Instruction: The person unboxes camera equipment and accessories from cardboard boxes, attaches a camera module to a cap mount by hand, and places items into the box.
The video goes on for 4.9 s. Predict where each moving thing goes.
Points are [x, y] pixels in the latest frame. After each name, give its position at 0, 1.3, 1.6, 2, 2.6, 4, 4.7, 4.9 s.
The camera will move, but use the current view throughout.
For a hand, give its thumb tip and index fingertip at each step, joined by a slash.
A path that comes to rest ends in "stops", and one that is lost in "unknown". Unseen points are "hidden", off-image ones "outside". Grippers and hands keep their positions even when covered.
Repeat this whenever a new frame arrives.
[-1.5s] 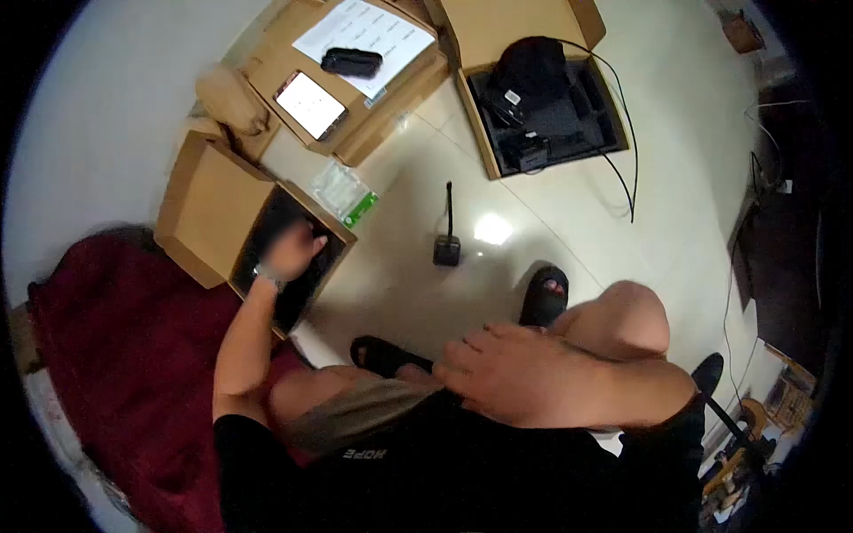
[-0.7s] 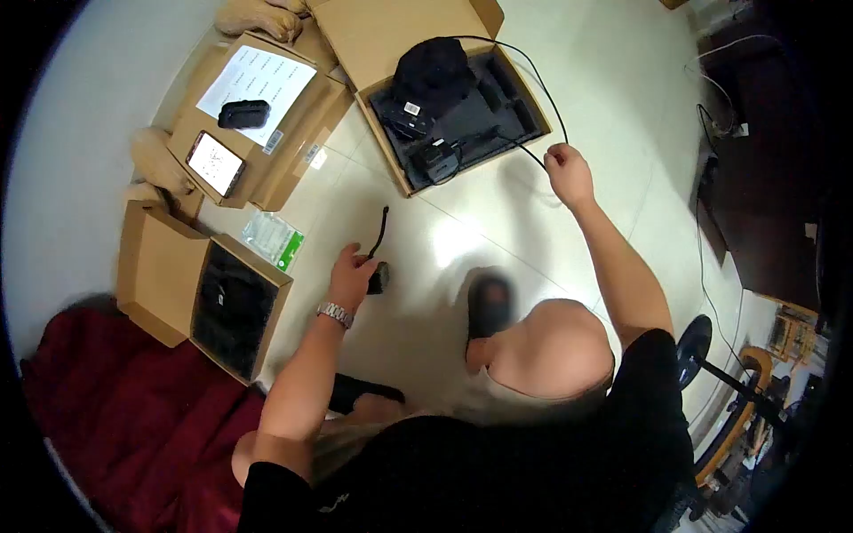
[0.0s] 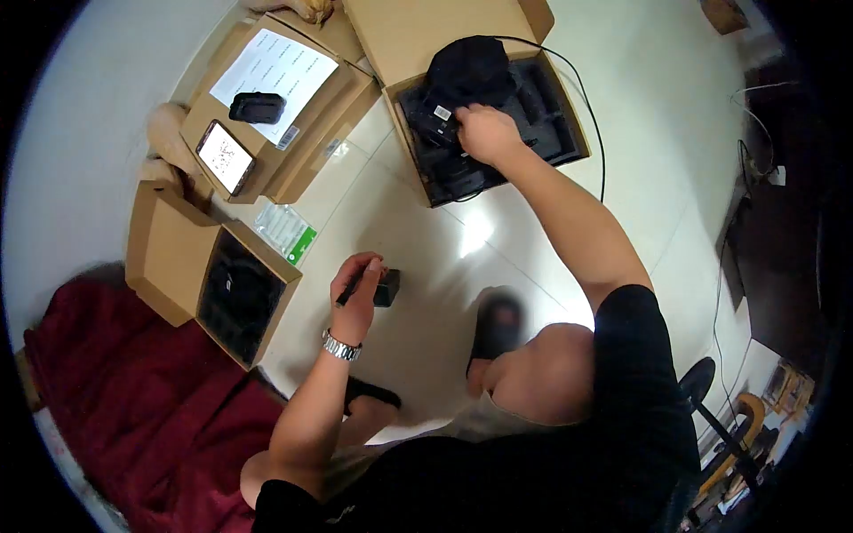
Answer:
small black box with short cable: [385, 286] [395, 300] [387, 304] [369, 298] [371, 298] [400, 241] [408, 248] [409, 247]
left hand: [376, 264]/[378, 258] [375, 263]/[379, 248] [371, 247]/[374, 239] [374, 242]/[355, 218] [384, 306]/[383, 273] [397, 247]/[395, 219] [405, 255]/[403, 235] [409, 255]/[406, 232]
right hand: [468, 132]/[461, 123] [501, 174]/[492, 164] [490, 178]/[491, 172] [450, 200]/[447, 189] [428, 241]/[430, 231] [418, 232]/[421, 230] [428, 248]/[428, 249] [425, 248]/[425, 246]

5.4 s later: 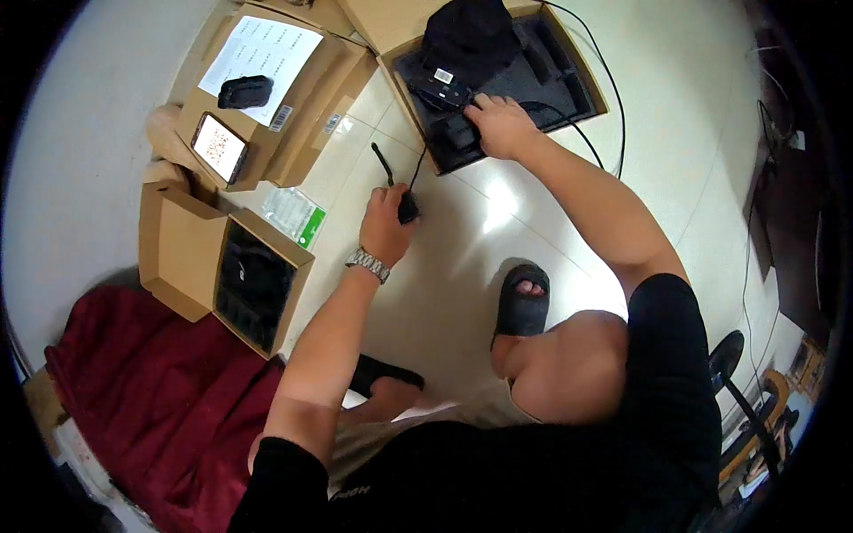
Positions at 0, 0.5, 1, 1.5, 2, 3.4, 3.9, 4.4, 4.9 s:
small black box with short cable: [407, 208] [401, 215] [384, 228] [384, 226] [382, 223] [375, 234] stops
square black module with cables: [458, 133] [474, 151] [470, 212] [458, 209] stops
black cap with mounted camera: [471, 39] [471, 39] [471, 39] [471, 39] [471, 39] [556, 26] outside outside outside
black oblong battery pack: [439, 91] [439, 91] [439, 91] [439, 91] [440, 96] outside [467, 41] [407, 54] [353, 55]
left hand: [413, 219]/[403, 187] [406, 228]/[399, 193] [390, 242]/[377, 209] [379, 238]/[375, 221] [380, 238]/[376, 221] [409, 40]/[430, 48] outside outside outside
right hand: [487, 135]/[471, 113] [504, 170]/[492, 141] [492, 229]/[488, 221] [481, 229]/[476, 221] [463, 117]/[466, 96] outside [469, 30]/[485, 8] [403, 74]/outside [454, 39]/[503, 13]

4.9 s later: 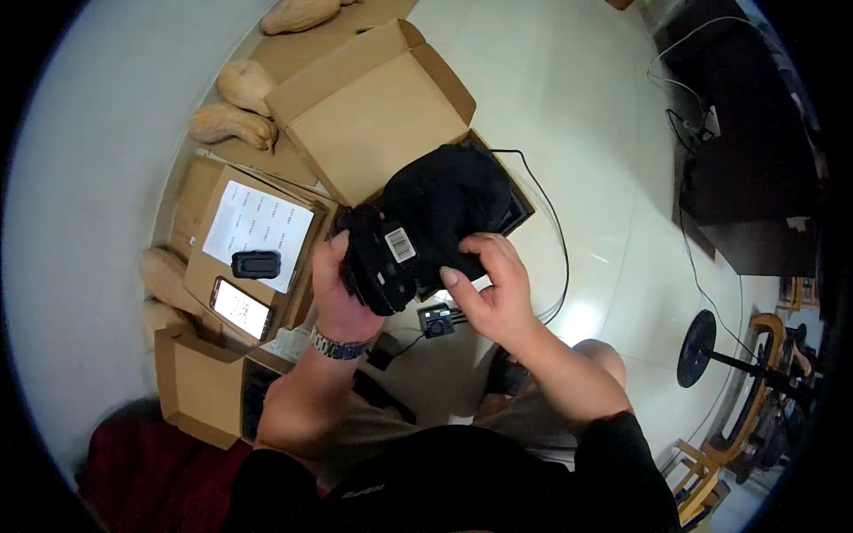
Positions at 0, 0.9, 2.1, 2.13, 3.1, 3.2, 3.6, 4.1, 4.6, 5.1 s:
black cap with mounted camera: [443, 207] [443, 238] [458, 245] [458, 245] [492, 232] [490, 229] [490, 227] [491, 223] [486, 226] [475, 248]
black oblong battery pack: [367, 264] [402, 296] [378, 300] [377, 301] [381, 291] [380, 289] [380, 289] [388, 290] [392, 292] [403, 295]
left hand: [330, 231]/[369, 210] [373, 280]/[390, 236] [344, 253]/[392, 238] [343, 254]/[392, 239] [347, 252]/[395, 226] [346, 251]/[395, 226] [345, 250]/[400, 226] [358, 262]/[405, 227] [365, 259]/[406, 225] [370, 261]/[423, 235]
right hand: [442, 276]/[464, 246] [423, 290]/[428, 273] [414, 301]/[436, 287] [414, 302]/[437, 288] [433, 298]/[482, 300] [430, 297]/[484, 294] [419, 312]/[482, 291] [424, 306]/[487, 284] [425, 297]/[480, 273] [487, 228]/[451, 234]

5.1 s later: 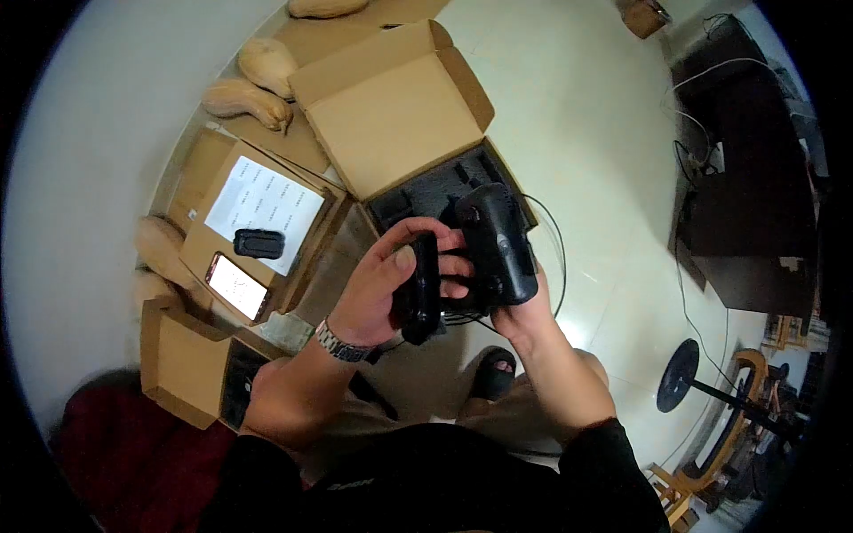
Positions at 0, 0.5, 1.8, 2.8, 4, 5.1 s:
black cap with mounted camera: [486, 251] [491, 250] [449, 325] [452, 326] [454, 326] [458, 321]
black oblong battery pack: [418, 286] [425, 298] [416, 278] [420, 278] [422, 275] [420, 266]
left hand: [401, 247]/[447, 230] [418, 270]/[452, 237] [449, 296]/[458, 245] [456, 297]/[458, 253] [454, 293]/[457, 256] [455, 288]/[459, 240]
right hand: [505, 231]/[469, 233] [515, 226]/[469, 222] [473, 262]/[435, 257] [475, 278]/[435, 273] [472, 281]/[438, 273] [464, 274]/[436, 266]

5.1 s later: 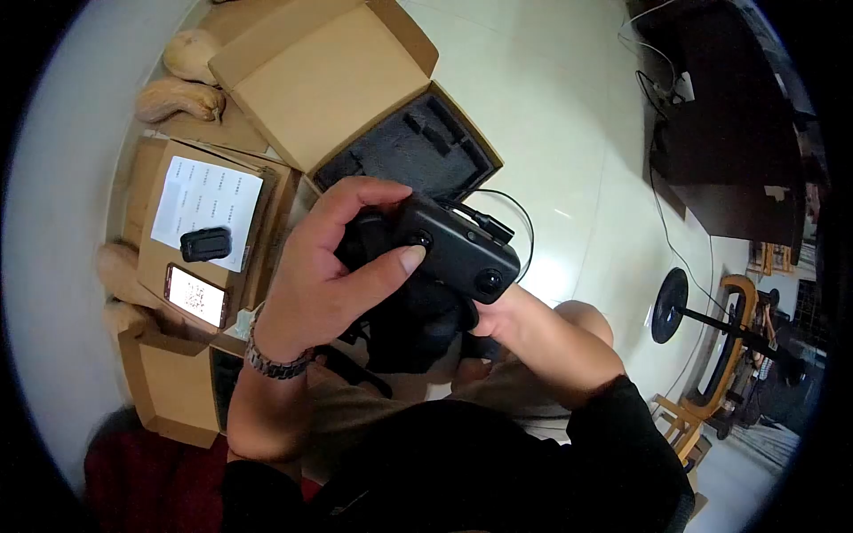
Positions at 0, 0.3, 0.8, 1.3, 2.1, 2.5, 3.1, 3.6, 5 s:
black cap with mounted camera: [424, 296] [429, 293] [426, 294] [427, 288] [554, 170] [543, 184] [498, 180] [471, 199] [426, 216]
black oblong battery pack: [363, 240] [369, 239] hidden hidden [384, 202] [350, 169] hidden hidden hidden
left hand: [412, 259]/[406, 198] [421, 245]/[411, 193] [410, 206]/[415, 189] [382, 181]/[400, 180] [399, 192]/[377, 180] [376, 171]/[363, 163] [395, 173]/[423, 162] [407, 257]/[420, 208] [440, 235]/[430, 196]
right hand: [424, 237]/[389, 232] [425, 240]/[393, 233] [430, 243]/[400, 241] [444, 229]/[403, 238] [625, 165]/[588, 140] [597, 167]/[563, 153] [569, 149]/[526, 136] [517, 164]/[494, 144] [452, 217]/[445, 192]

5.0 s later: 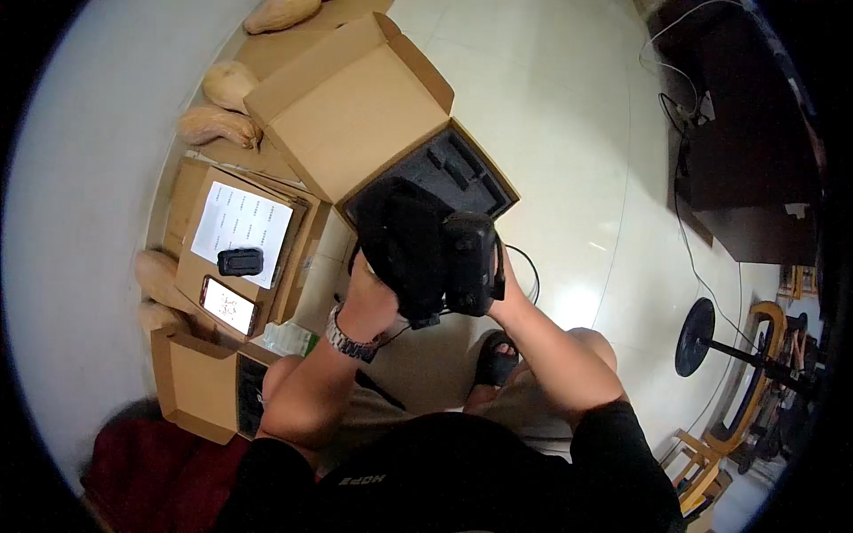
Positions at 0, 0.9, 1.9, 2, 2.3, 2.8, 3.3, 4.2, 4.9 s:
black cap with mounted camera: [420, 251] [420, 255] [414, 259] [405, 258] [400, 254] [401, 258] [429, 237] [427, 242] [428, 244]
left hand: [428, 268]/[422, 234] [416, 246]/[404, 222] [413, 265]/[402, 225] [407, 253]/[397, 218] [392, 248]/[382, 215] [393, 236]/[406, 213] [437, 288]/[442, 249] [437, 267]/[437, 230] [435, 279]/[440, 243]
right hand: [444, 252]/[440, 229] [430, 262]/[431, 232] [434, 262]/[439, 238] [431, 275]/[438, 243] [443, 281]/[443, 224] [436, 271]/[438, 232] [452, 218]/[452, 195] [441, 237]/[451, 225] [445, 246]/[447, 226]

